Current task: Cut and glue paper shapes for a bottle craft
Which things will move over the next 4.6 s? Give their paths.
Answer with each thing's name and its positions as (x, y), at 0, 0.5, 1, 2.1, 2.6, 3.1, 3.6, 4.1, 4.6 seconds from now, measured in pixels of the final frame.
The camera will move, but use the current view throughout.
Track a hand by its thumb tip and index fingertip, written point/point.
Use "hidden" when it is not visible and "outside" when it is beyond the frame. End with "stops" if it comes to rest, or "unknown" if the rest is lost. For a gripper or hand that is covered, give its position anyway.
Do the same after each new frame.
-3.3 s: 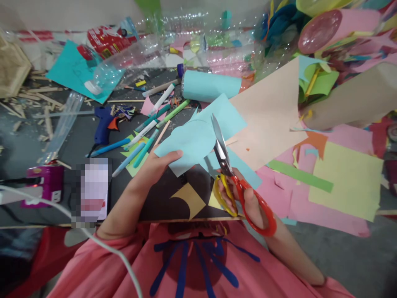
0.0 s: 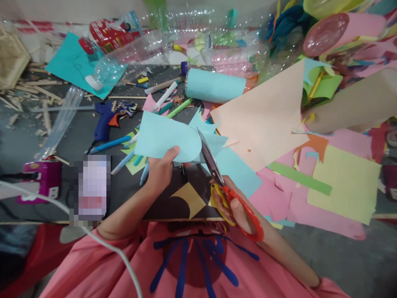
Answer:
scissors with red and yellow handles: (225, 189) (228, 187) (227, 185) hidden (228, 185) (227, 181) (254, 142) (249, 131) (251, 132)
long light blue paper arch: (169, 138) (176, 144) (174, 142) (171, 136) (175, 138) (174, 137) (164, 132) (161, 125) (157, 123)
large peach paper sheet: (265, 118) (265, 118) (265, 118) hidden (271, 126) (276, 139) (280, 141) stops
light blue paper offcut: (214, 142) (227, 154) (222, 152) (237, 125) (237, 125) (248, 160) (249, 160) (251, 159) (253, 159)
left hand: (181, 146)/(176, 150) (189, 152)/(178, 142) (189, 151)/(179, 147) (184, 145)/(177, 138) (188, 148)/(181, 143) (186, 147)/(183, 142) (174, 131)/(169, 137) (172, 131)/(166, 130) (153, 122)/(159, 124)
right hand: (232, 201)/(210, 191) (252, 209)/(214, 197) (246, 200)/(212, 185) unknown

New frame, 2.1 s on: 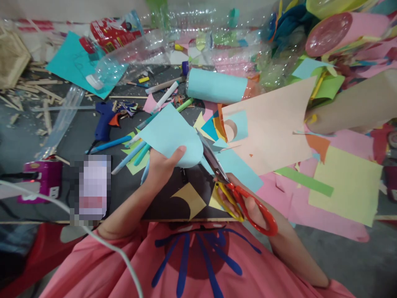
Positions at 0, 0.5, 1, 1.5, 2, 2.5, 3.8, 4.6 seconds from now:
scissors with red and yellow handles: hidden (229, 186) (228, 182) (255, 143) (250, 132) (264, 137) stops
long light blue paper arch: (172, 136) (175, 138) (175, 137) (165, 132) (162, 125) (158, 123) (202, 161) (206, 161)
large peach paper sheet: hidden (272, 127) (278, 140) (284, 141) stops
light blue paper offcut: (238, 126) (238, 126) (249, 161) (250, 161) (252, 160) stops
left hand: (185, 145)/(178, 138) (189, 148)/(182, 144) (187, 147)/(183, 142) (175, 131)/(170, 137) (173, 131)/(167, 130) (154, 122)/(160, 124) (195, 154)/(204, 142) (134, 114)/(129, 104)

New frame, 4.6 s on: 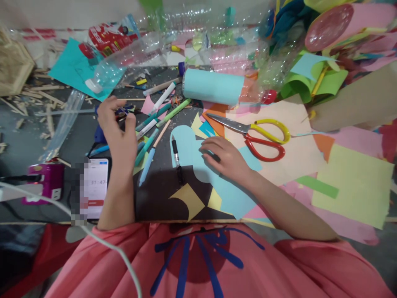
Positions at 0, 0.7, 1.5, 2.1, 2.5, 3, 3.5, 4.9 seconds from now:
long light blue paper arch: (204, 161) (205, 162) (230, 130) (231, 128) (233, 125) (231, 123) (231, 124) (229, 126)
blue hot glue gun: (104, 118) (104, 118) (104, 118) (109, 112) (159, 118) (158, 128) (160, 131) (160, 131)
left hand: (132, 117)/(126, 106) (194, 148)/(197, 141) (185, 129)/(183, 139) (119, 131)/(95, 115) (168, 135)/(153, 119) (167, 138)/(158, 131) (163, 141)/(158, 133) (161, 140)/(155, 134)
right hand: (204, 153)/(199, 154) (211, 150)/(213, 152) (220, 134)/(220, 147) (216, 138)/(219, 148) (218, 129)/(215, 147) (216, 130)/(217, 148) stops

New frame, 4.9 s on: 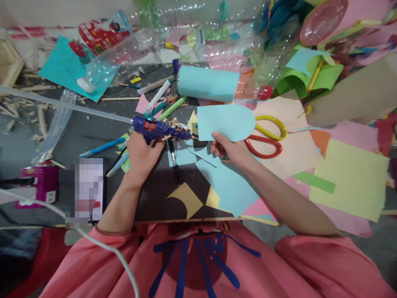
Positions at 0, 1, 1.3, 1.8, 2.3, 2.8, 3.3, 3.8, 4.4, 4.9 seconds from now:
long light blue paper arch: (225, 123) (223, 125) (223, 126) (221, 127) (221, 128) (220, 129) (219, 128) (218, 129) (221, 126) (221, 125)
blue hot glue gun: (156, 130) (154, 129) (152, 128) (150, 126) (147, 124) (144, 123) (142, 121) (138, 120) (91, 108) (101, 114)
left hand: (157, 140)/(151, 134) (156, 140)/(149, 133) (155, 139)/(148, 134) (153, 138)/(146, 132) (152, 136)/(144, 130) (150, 134)/(142, 131) (146, 134)/(141, 127) (144, 132)/(134, 123) (117, 116)/(101, 119) (163, 130)/(158, 135)
right hand: (211, 129)/(213, 149) (207, 134)/(212, 151) (207, 134)/(212, 153) (205, 136)/(213, 155) (206, 137)/(216, 156) (206, 138)/(217, 158) (205, 139)/(218, 157) (205, 140)/(217, 158) (208, 136)/(216, 153) (207, 134)/(216, 152)

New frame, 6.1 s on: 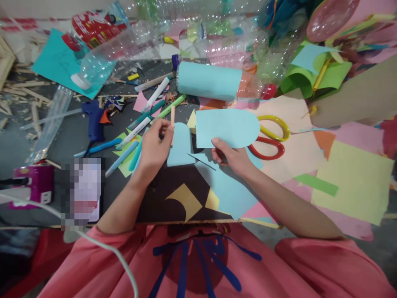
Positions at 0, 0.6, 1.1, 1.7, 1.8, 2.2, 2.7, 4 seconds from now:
pale pink rolled paper stick: (172, 123) (189, 133) (191, 134) (191, 135) stops
left hand: (176, 127)/(173, 133) (192, 132)/(188, 138) (194, 134)/(189, 136) (193, 134)/(187, 136) (194, 134)/(187, 137) (194, 135)/(188, 137) (195, 135)/(188, 137) (197, 137)/(190, 140)

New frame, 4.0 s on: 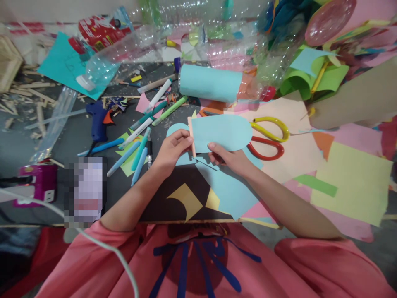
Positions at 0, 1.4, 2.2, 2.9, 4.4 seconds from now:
long light blue paper arch: (221, 133) (206, 175) (202, 164) (202, 164) (195, 160)
pale pink rolled paper stick: (192, 137) (200, 157) (202, 145) (204, 145) (200, 143)
left hand: (198, 137)/(191, 140) (206, 163)/(197, 159) (180, 125)/(175, 133) (185, 133)/(178, 130) (202, 146)/(196, 143)
right hand: (207, 142)/(211, 161) (221, 156)/(208, 153) (209, 146)/(211, 146) (210, 145)/(212, 146) (207, 147)/(209, 145)

